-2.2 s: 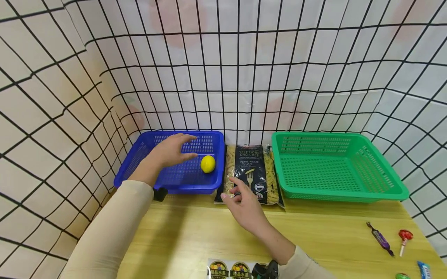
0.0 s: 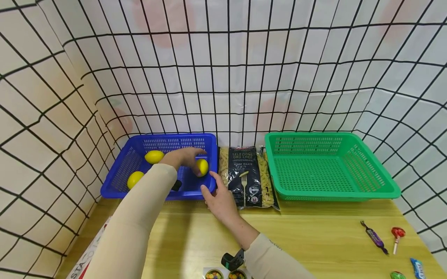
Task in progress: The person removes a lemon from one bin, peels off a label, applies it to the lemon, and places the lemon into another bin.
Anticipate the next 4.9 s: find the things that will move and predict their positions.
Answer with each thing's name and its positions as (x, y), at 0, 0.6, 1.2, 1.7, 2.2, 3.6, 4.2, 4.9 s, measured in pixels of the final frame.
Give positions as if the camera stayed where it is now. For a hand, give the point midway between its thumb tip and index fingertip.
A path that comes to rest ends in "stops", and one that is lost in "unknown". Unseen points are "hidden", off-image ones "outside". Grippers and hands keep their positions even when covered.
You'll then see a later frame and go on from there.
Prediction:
yellow lemon: (201, 167) (202, 167) (199, 162) (194, 158) (192, 163) (222, 210) (243, 231) (244, 225)
white sheet of round labels: (230, 274) (230, 274) (230, 274) (230, 274) (230, 274) (230, 274) (230, 274) outside
left hand: (208, 164) (209, 167) (206, 162) (202, 158) (199, 163) (228, 208) (250, 230) (248, 219)
right hand: (209, 178) (209, 178) (208, 178) (208, 177) (208, 178) (246, 240) (264, 252) (260, 246)

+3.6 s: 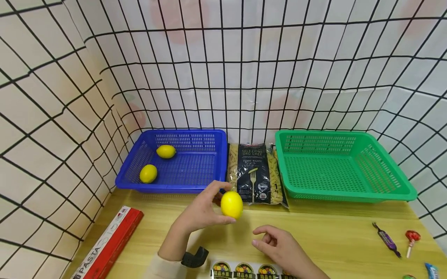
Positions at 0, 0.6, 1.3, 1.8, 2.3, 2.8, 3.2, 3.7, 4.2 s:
yellow lemon: (231, 205) (252, 226) (252, 221) stops
round black and gold label: hidden (288, 276) (283, 270) (276, 263) (275, 255) stops
white sheet of round labels: (254, 272) (254, 272) (253, 272) (243, 268) stops
left hand: (237, 204) (258, 226) (257, 215) (246, 225) (247, 251) stops
right hand: (254, 236) (272, 249) (268, 243) (265, 239) (267, 236) (270, 244) (272, 248) (274, 249) (276, 249)

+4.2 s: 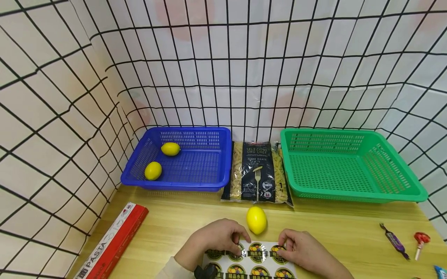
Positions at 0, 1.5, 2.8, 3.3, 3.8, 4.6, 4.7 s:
round black and gold label: (279, 253) (260, 224) (257, 213) stops
left hand: (248, 249) (255, 222) (252, 211) stops
right hand: (280, 248) (266, 219) (265, 209) (264, 209) (264, 210) stops

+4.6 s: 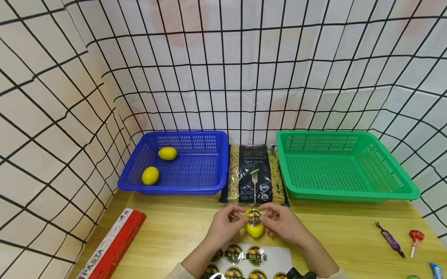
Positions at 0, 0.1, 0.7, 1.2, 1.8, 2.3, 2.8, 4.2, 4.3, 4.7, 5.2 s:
yellow lemon: (254, 224) (254, 224) (255, 222) (254, 215) (255, 220) (258, 223) (258, 223) (258, 223) (258, 223) (257, 226) (255, 227)
round black and gold label: (254, 218) (254, 218) (255, 218) (254, 212) (255, 220) (257, 225) (258, 225) (259, 224) (259, 224) (259, 226) (258, 229)
left hand: (251, 216) (251, 216) (253, 215) (251, 207) (256, 214) (259, 218) stops

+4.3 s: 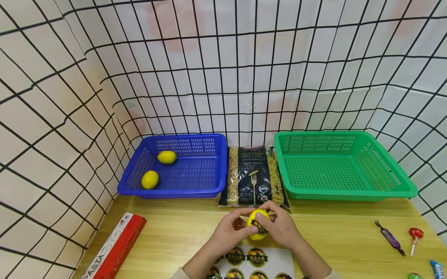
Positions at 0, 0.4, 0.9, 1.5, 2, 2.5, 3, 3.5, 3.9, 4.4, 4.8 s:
round black and gold label: (259, 226) (260, 227) (258, 230) (259, 230) (258, 230) (257, 232) (254, 230) (254, 232) (252, 228) (249, 220) (250, 226)
left hand: (259, 218) (260, 220) (257, 220) (256, 218) (255, 218) (255, 219) (253, 218) (254, 220) (252, 217) (249, 212) (250, 216)
right hand: (259, 214) (259, 213) (261, 213) (261, 210) (259, 211) (258, 212) (253, 219) (247, 227) (246, 221) (251, 210) (249, 217)

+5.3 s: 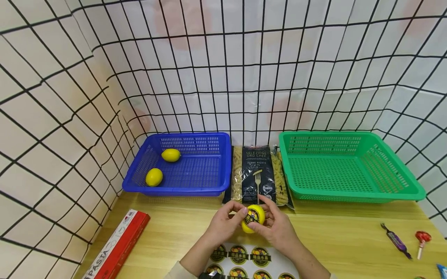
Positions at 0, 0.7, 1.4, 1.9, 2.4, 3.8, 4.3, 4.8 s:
yellow lemon: (253, 219) (251, 216) (250, 216) (248, 213) (249, 210) (296, 175) (302, 174) (303, 177)
round black and gold label: (251, 218) (250, 217) (249, 218) (248, 216) (253, 213) (301, 177) (307, 176) (309, 180)
left hand: (250, 210) (250, 209) (249, 210) (249, 205) (250, 203) (299, 170) (307, 170) (309, 176)
right hand: (256, 209) (264, 202) (317, 195) (346, 187) stops

